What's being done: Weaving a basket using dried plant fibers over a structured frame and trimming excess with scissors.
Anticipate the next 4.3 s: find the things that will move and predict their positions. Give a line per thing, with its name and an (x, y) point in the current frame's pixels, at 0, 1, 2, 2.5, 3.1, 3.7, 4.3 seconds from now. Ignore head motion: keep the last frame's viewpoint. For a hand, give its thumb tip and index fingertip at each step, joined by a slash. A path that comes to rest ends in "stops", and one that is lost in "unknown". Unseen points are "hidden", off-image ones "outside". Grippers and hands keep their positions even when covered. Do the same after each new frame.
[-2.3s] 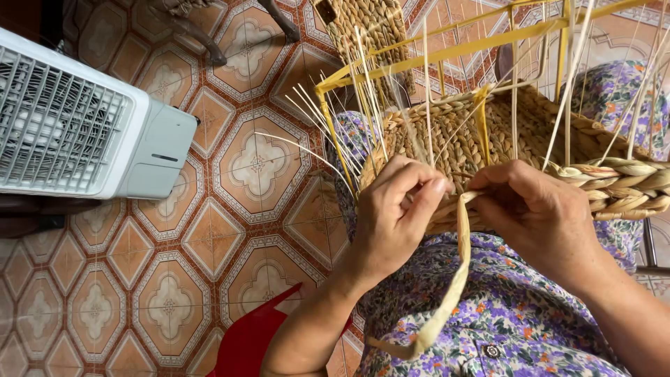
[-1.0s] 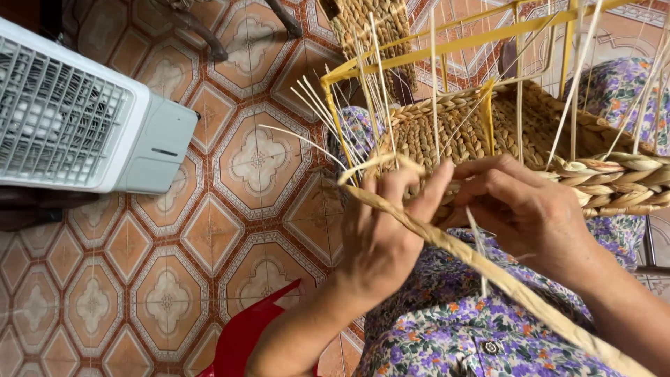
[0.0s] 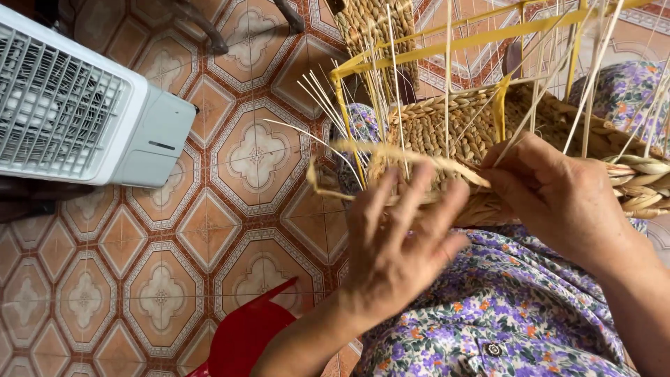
long dried fiber strand: (403, 155) (365, 212) (362, 206) (446, 252) (394, 199) (329, 235) (561, 241)
left hand: (478, 259)/(460, 202) (435, 223)/(434, 216) (437, 197)/(446, 200) (459, 193)/(478, 184) (405, 211)/(390, 197) (327, 222)/(352, 248) (454, 174)/(443, 178)
right hand: (496, 173)/(496, 169) (521, 192)/(506, 176) (475, 198)/(473, 172) (473, 183)/(465, 174) (468, 180)/(476, 174) (453, 209)/(451, 185) (477, 199)/(474, 176)

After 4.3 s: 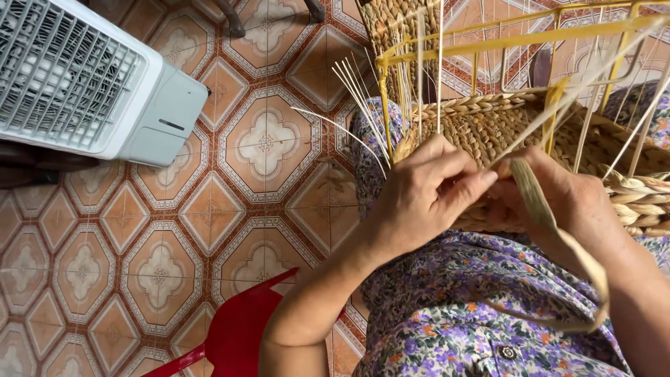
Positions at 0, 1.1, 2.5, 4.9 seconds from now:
long dried fiber strand: (581, 257) (402, 197) (437, 117) (431, 310)
left hand: (483, 179)/(469, 182) (387, 208)/(374, 191) (414, 176)/(446, 170) (381, 257)/(375, 248)
right hand: (499, 207)/(497, 184) (475, 185)/(479, 174) (459, 184)/(460, 180) unknown

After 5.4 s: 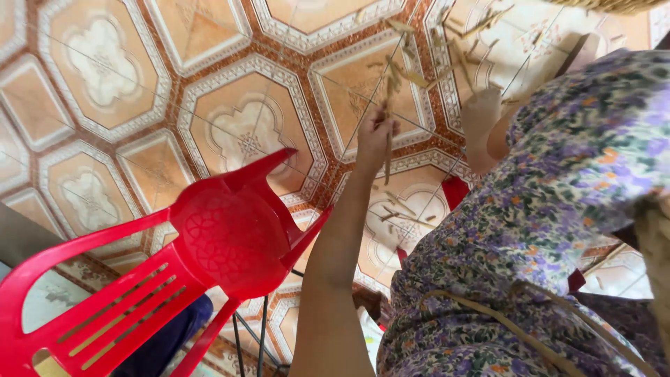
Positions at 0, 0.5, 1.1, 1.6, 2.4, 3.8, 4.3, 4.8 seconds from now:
short dried fiber strand: (388, 141) (542, 227) hidden hidden hidden hidden hidden hidden
long dried fiber strand: (502, 323) (592, 316) hidden hidden hidden outside hidden hidden
left hand: (391, 119)/(387, 103) (547, 191)/(587, 171) unknown

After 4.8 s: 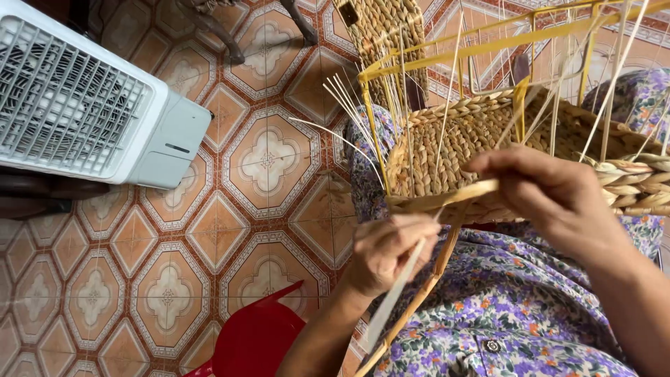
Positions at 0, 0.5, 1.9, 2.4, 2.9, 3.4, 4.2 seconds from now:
woven basket on yellow wire frame: (526, 141) (541, 142) (541, 150) (543, 150) (544, 151) (542, 149) (551, 152)
long dried fiber strand: (419, 296) (419, 296) (523, 164) (546, 242) (569, 319) stops
left hand: (434, 234)/(432, 229) (391, 208)/(387, 210) (480, 209)/(477, 165) (491, 221)/(507, 198) (443, 206)/(447, 199) (330, 220)/(329, 218) (483, 230)/(492, 189)
right hand: (499, 190)/(474, 175) (565, 312)/(515, 298) (579, 213)/(575, 194) (632, 311)/(627, 310) (540, 205)/(531, 177) (565, 187)/(580, 150) (530, 210)/(537, 204)

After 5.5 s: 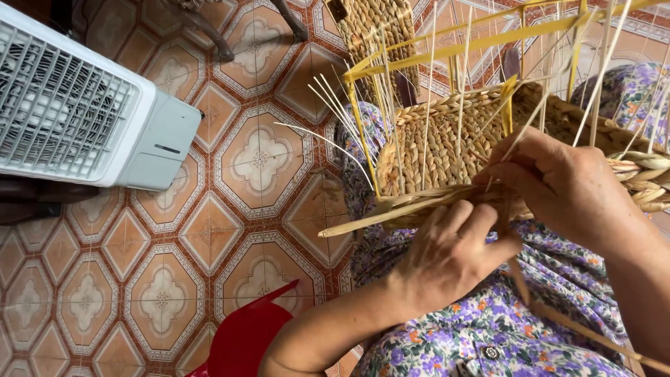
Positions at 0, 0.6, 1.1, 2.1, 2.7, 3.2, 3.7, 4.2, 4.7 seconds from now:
woven basket on yellow wire frame: (518, 136) (525, 131) (511, 132) (514, 127) (507, 132) (508, 128) (500, 129) (505, 123) (496, 132)
long dried fiber strand: (534, 306) (494, 280) (479, 278) (364, 137) (358, 137) (357, 129) stops
left hand: (507, 243)/(507, 241) (420, 201)/(428, 194) (446, 190)/(438, 193) (398, 199)/(388, 176) (414, 204)/(410, 183) (439, 176)/(445, 181) (416, 204)/(401, 178) (340, 230)/(330, 218) (455, 256)/(432, 223)
right hand: (497, 170)/(496, 166) (476, 202)/(468, 175) (466, 185)/(469, 172) (465, 178)/(471, 171) (441, 209)/(440, 188) (462, 186)/(464, 171) (443, 186)/(440, 177) (442, 182)/(444, 174) (445, 180)/(449, 162)

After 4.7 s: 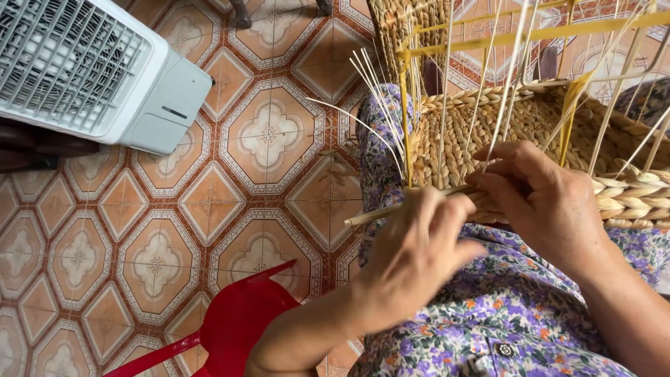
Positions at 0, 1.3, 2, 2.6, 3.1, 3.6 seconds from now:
woven basket on yellow wire frame: (555, 136) (555, 132) (553, 133) (535, 135) (529, 134) (516, 139)
long dried fiber strand: (405, 120) (569, 127) (384, 161) (332, 284) (281, 274) (279, 315)
left hand: (491, 258)/(473, 221) (471, 190)/(466, 181) (426, 189)/(408, 170) (417, 211)/(418, 185) (412, 188)/(423, 182) (432, 204)/(432, 180)
right hand: (485, 180)/(492, 162) (488, 180)/(482, 169) (467, 184)/(463, 173) (485, 171)/(487, 155) (450, 187)/(452, 170) (450, 182)/(445, 175)

